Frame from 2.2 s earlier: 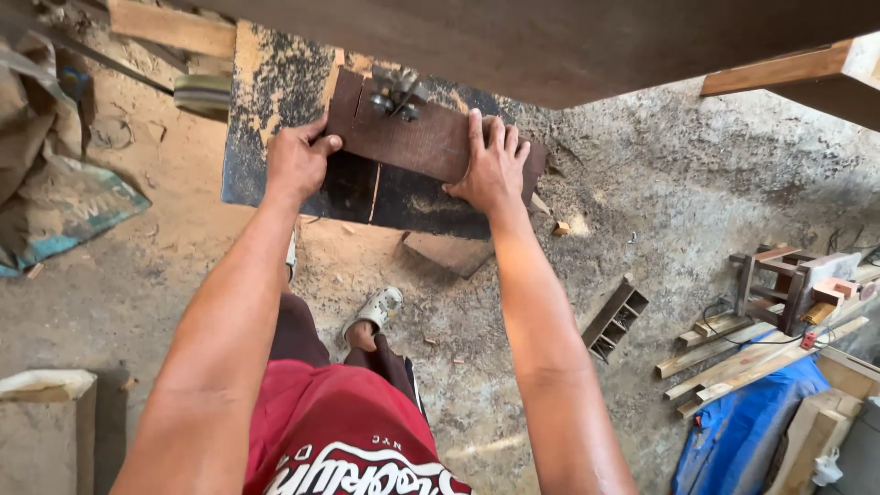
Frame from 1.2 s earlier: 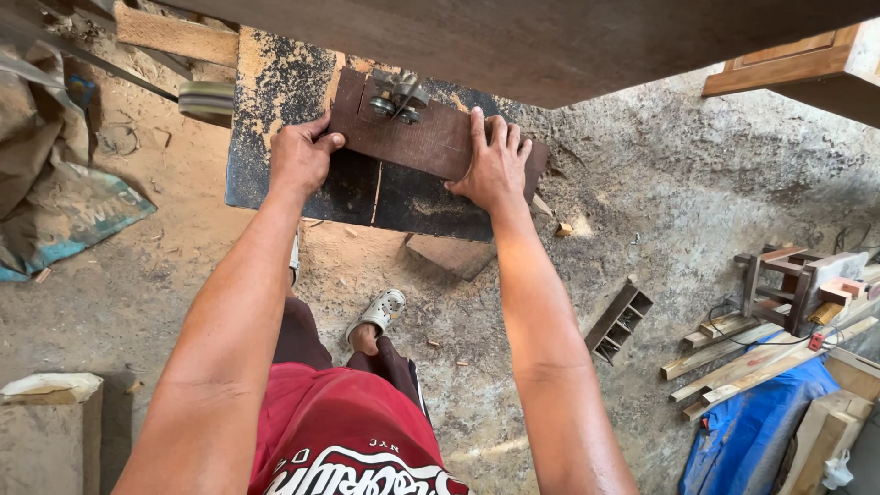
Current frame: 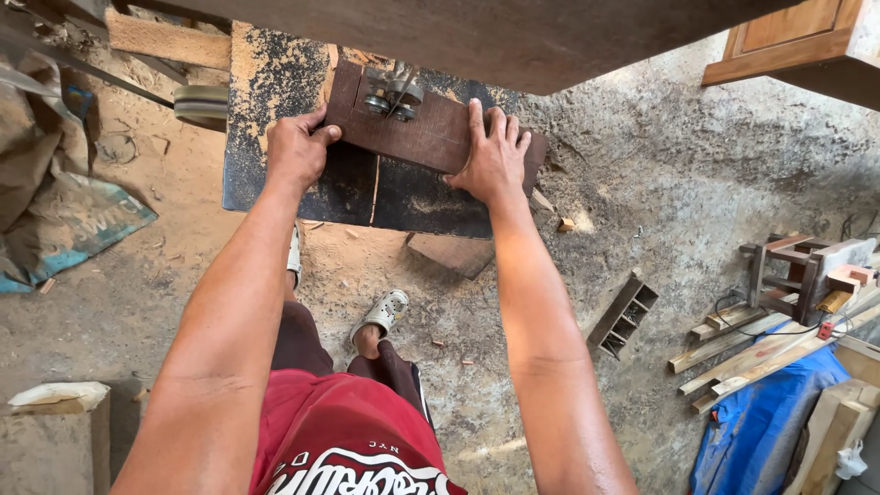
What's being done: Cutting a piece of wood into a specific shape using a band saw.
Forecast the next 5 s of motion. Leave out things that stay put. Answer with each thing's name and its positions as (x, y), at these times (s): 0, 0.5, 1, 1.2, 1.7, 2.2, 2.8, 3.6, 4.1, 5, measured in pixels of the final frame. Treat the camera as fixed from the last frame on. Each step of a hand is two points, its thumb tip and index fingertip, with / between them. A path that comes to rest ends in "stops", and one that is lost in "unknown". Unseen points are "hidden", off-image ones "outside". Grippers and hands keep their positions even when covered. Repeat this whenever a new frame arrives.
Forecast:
left hand: (339, 133)/(327, 107) (335, 150)/(320, 124) (336, 160)/(318, 134) (334, 159)/(317, 132) (336, 161)/(319, 135) (336, 160)/(320, 133) (336, 156)/(320, 129) (336, 155)/(320, 130) (335, 153)/(318, 126) (334, 147)/(318, 123)
right hand: (448, 184)/(478, 98) (449, 189)/(474, 104) (448, 198)/(472, 115) (447, 198)/(471, 116) (447, 199)/(470, 117) (448, 197)/(471, 115) (447, 196)/(471, 112) (447, 193)/(470, 108) stops

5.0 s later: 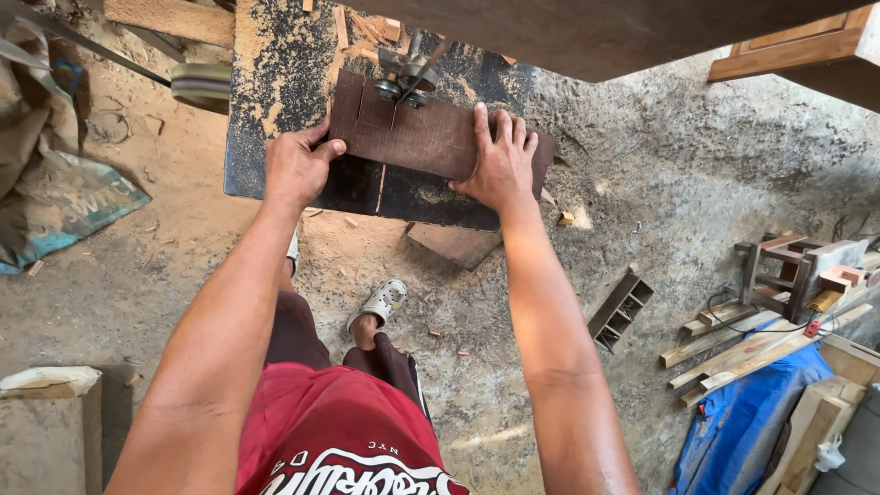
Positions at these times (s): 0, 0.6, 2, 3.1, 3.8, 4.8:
left hand: (343, 145)/(326, 120) (344, 143)/(328, 118) (344, 133)/(329, 108) (345, 127)/(333, 102) (349, 147)/(333, 120) (357, 188)/(341, 166)
right hand: (454, 189)/(481, 103) (455, 184)/(484, 98) (456, 181)/(486, 94) (457, 177)/(488, 87) (462, 188)/(491, 100) (473, 189)/(484, 102)

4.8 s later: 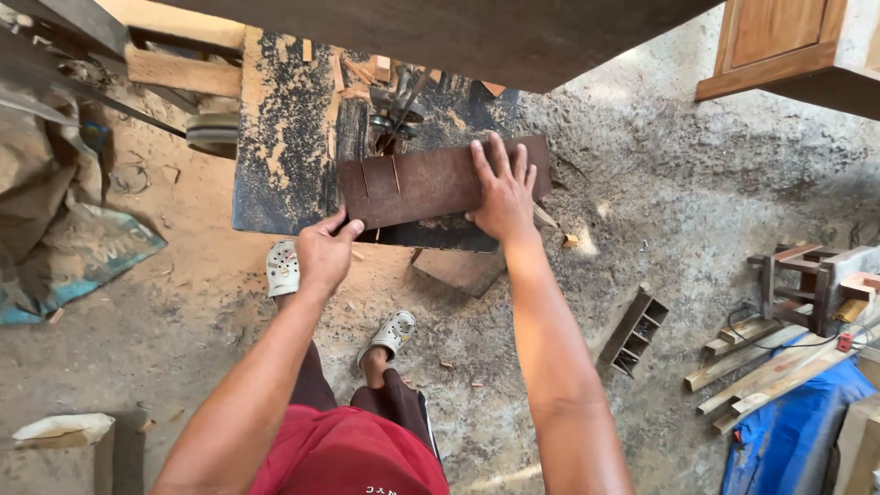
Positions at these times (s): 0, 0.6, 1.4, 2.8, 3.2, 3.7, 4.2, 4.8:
dark brown wooden board: (444, 183) (445, 172) (440, 148) (437, 137) (438, 132) stops
left hand: (358, 225)/(344, 206) (361, 217)/(346, 199) (364, 210)/(347, 191) (364, 199)/(346, 186) (366, 197)/(348, 184) (368, 201)/(355, 193) stops
right hand: (467, 221)/(471, 143) (503, 169)/(535, 162) (494, 142)/(540, 135) (493, 123)/(529, 112) (493, 119)/(529, 111) (484, 122)/(524, 110) stops

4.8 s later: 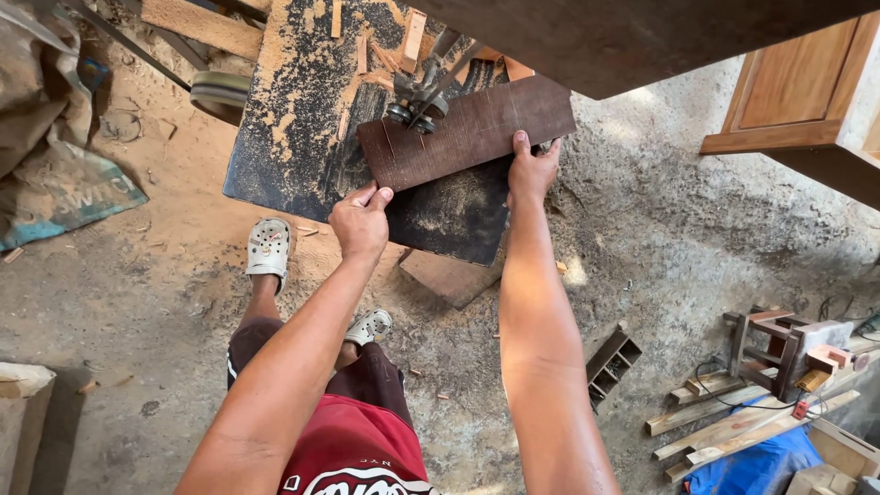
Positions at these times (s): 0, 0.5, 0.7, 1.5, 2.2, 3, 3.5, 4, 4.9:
dark brown wooden board: (467, 131) (469, 128) (469, 128) (468, 122) (469, 117) (470, 118) (469, 112) (469, 108) (474, 106)
left hand: (388, 191)/(378, 182) (389, 188)/(378, 178) (390, 186)/(379, 176) (389, 183)/(380, 173) (392, 180)/(384, 173) (394, 180)/(381, 176) (395, 177)/(386, 172) (398, 174)/(391, 174) (402, 173)/(394, 173)
right hand: (518, 131)/(556, 128) (520, 129)/(559, 126) (520, 127)/(559, 127) (521, 120)/(557, 118) (524, 114)/(559, 105) (471, 101)/(483, 63) (472, 97)/(486, 60) (471, 92)/(489, 57) (477, 91)/(490, 53)

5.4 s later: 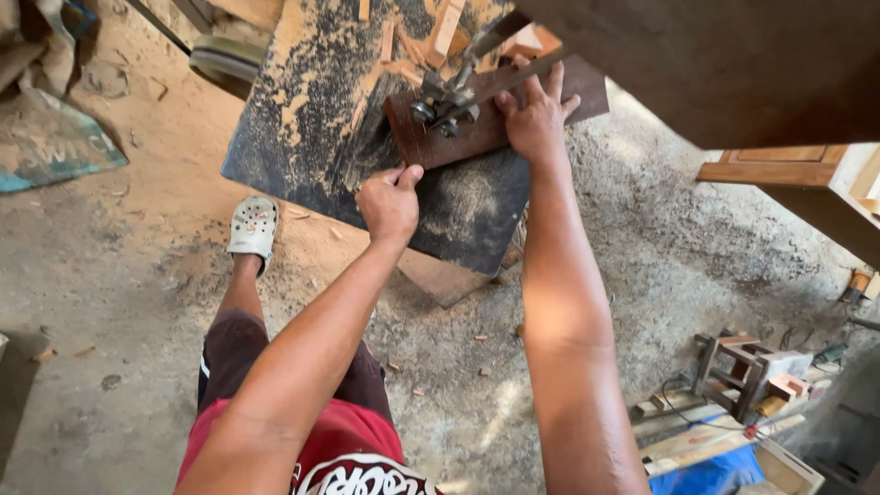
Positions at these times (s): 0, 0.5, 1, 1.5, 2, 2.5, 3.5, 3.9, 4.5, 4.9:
dark brown wooden board: (496, 111) (495, 110) (495, 109) (492, 105) (493, 105) (493, 99) (490, 110) (488, 124) (455, 186) (421, 226)
left hand: (419, 169)/(405, 169) (418, 170)/(408, 168) (418, 169)/(409, 170) (420, 169)/(408, 170) (422, 166)/(411, 166) (420, 168)/(410, 170) (417, 175)/(406, 174) (405, 179)/(395, 176) (354, 188)/(347, 181) (340, 197)/(323, 163)
right hand: (499, 95)/(517, 57) (499, 93)/(515, 55) (498, 94)/(513, 57) (499, 97)/(511, 54) (498, 90)/(508, 52) (496, 89)/(509, 50) (491, 100)/(507, 60) (551, 111)/(604, 97) (513, 235)/(564, 223) (469, 302)/(492, 288)

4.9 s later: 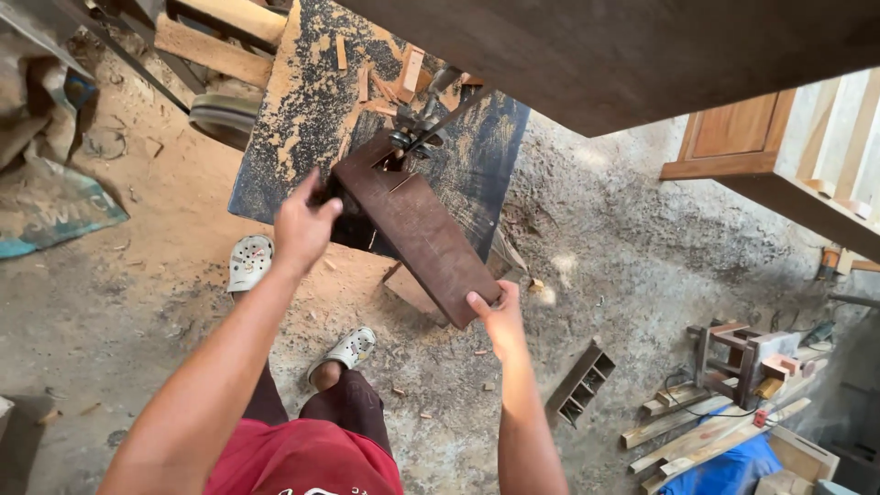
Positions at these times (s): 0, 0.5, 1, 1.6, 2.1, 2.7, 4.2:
dark brown wooden board: (417, 230) (377, 228) (372, 221) (379, 217) (396, 224) (400, 227) (399, 231)
left hand: (339, 209)/(320, 181) (377, 302)/(341, 249) (348, 291)/(328, 229) (356, 288)/(337, 225) (380, 298)/(357, 237) (389, 302)/(363, 242) (390, 301)/(364, 242)
right hand: (471, 297)/(493, 282) (408, 311)/(421, 298) (371, 313)/(391, 295) (373, 314)/(399, 281) (401, 319)/(422, 286) (408, 319)/(427, 287) (412, 315)/(426, 285)

